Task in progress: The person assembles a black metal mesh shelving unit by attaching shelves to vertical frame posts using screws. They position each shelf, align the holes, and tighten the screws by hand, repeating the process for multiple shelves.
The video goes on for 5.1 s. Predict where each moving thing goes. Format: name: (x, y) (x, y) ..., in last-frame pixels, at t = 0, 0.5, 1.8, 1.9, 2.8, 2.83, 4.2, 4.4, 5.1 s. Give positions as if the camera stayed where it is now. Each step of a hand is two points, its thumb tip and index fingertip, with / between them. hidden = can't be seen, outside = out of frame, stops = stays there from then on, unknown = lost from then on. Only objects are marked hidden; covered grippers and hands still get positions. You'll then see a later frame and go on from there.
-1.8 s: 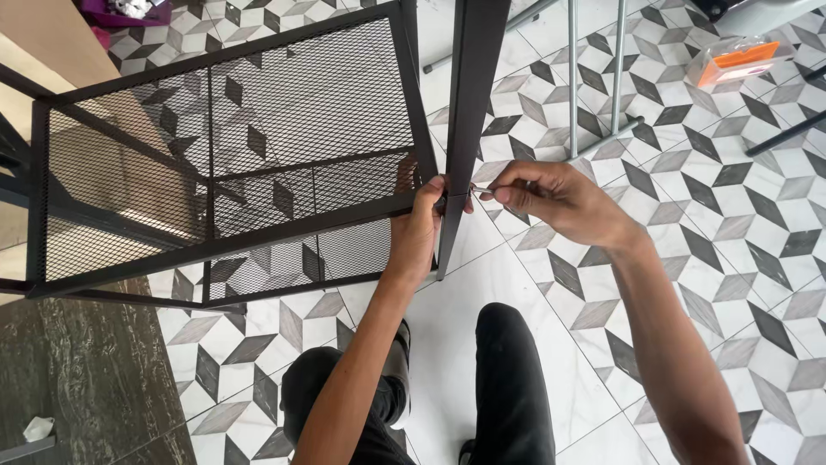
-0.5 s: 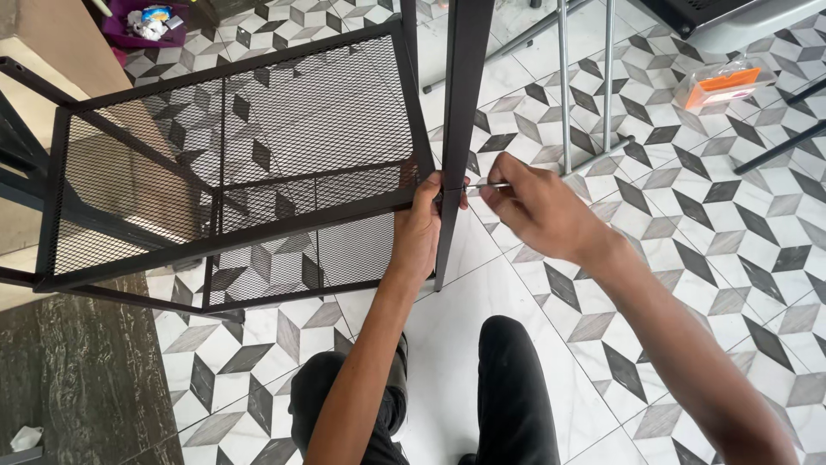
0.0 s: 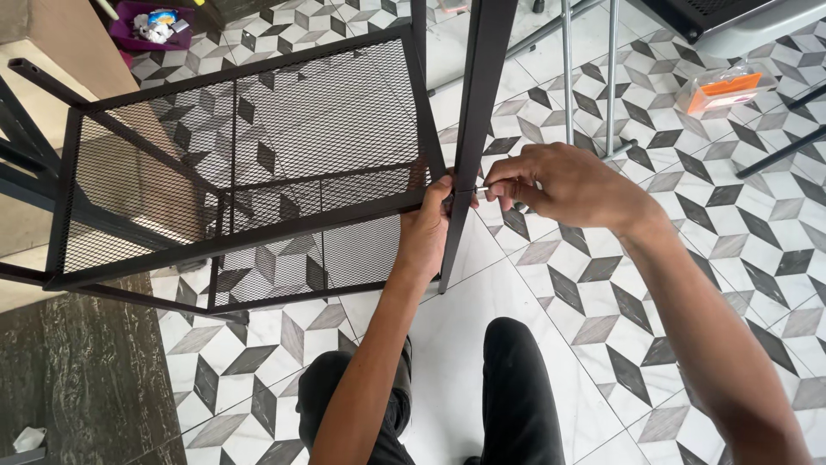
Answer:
small silver hex key: (484, 189) (495, 188) (491, 187) (489, 186) (487, 189) (487, 189) (497, 190) (491, 194) (502, 188)
right hand: (499, 193)/(488, 192) (498, 201)/(499, 192) (505, 195)/(498, 181) (503, 196)/(495, 183) (506, 198)/(496, 185) (504, 198)/(496, 186) (495, 208)/(497, 191) (504, 204)/(496, 190) (513, 195)/(511, 186)

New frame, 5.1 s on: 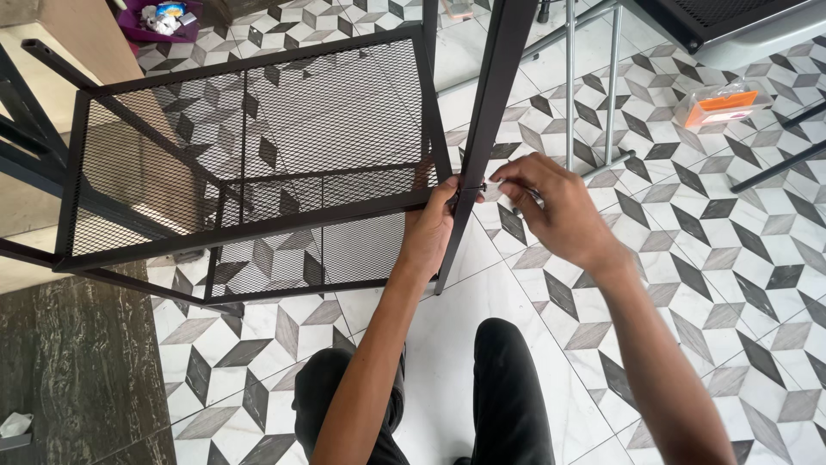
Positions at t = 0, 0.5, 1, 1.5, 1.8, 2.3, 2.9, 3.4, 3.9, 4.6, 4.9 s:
black metal mesh shelving unit: (281, 183) (280, 183) (281, 180) (294, 176) (295, 169) (284, 173) (270, 182) (272, 191) (265, 179) (278, 183) (273, 201)
left hand: (455, 178)/(472, 185) (453, 187)/(465, 180) (435, 190)/(438, 196) (420, 207)/(412, 205) (420, 222)/(422, 238) (401, 256)/(416, 256) (356, 260)/(355, 264) (344, 268)/(346, 274) (321, 296)/(322, 296) (325, 225)/(353, 220) (257, 275)/(290, 263)
right hand: (505, 189)/(503, 180) (494, 179)/(489, 193) (503, 178)/(482, 193) (479, 195)/(475, 185) (481, 193)/(470, 195) (417, 257)/(419, 262) (402, 293)/(410, 285) (407, 268)/(410, 263) (368, 291)/(379, 286) (367, 120)/(386, 119) (366, 120)/(389, 128)

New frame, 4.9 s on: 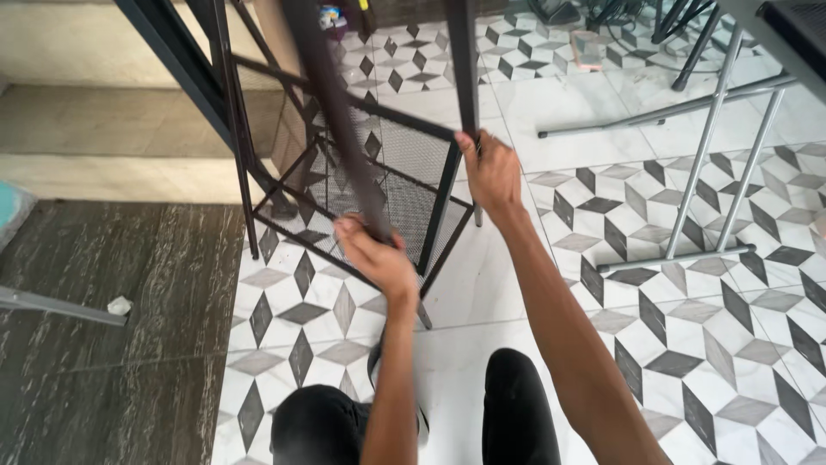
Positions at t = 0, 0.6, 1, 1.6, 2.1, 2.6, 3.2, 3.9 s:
black metal mesh shelving unit: (361, 187) (358, 189) (352, 189) (358, 193) (351, 189) (357, 182) (352, 184) (349, 202)
left hand: (344, 223)/(369, 224) (210, 223)/(242, 226) (236, 215)/(268, 221) (232, 214)/(261, 223) (209, 246)/(228, 240) (369, 212)/(374, 214) (314, 214)/(321, 209) (241, 237)/(255, 236)
right hand: (459, 133)/(475, 146) (466, 150)/(479, 185) (443, 155)/(462, 199) (432, 160)/(453, 187) (417, 156)/(443, 185) (415, 160)/(437, 177) (419, 164)/(439, 182) (426, 165)/(443, 191)

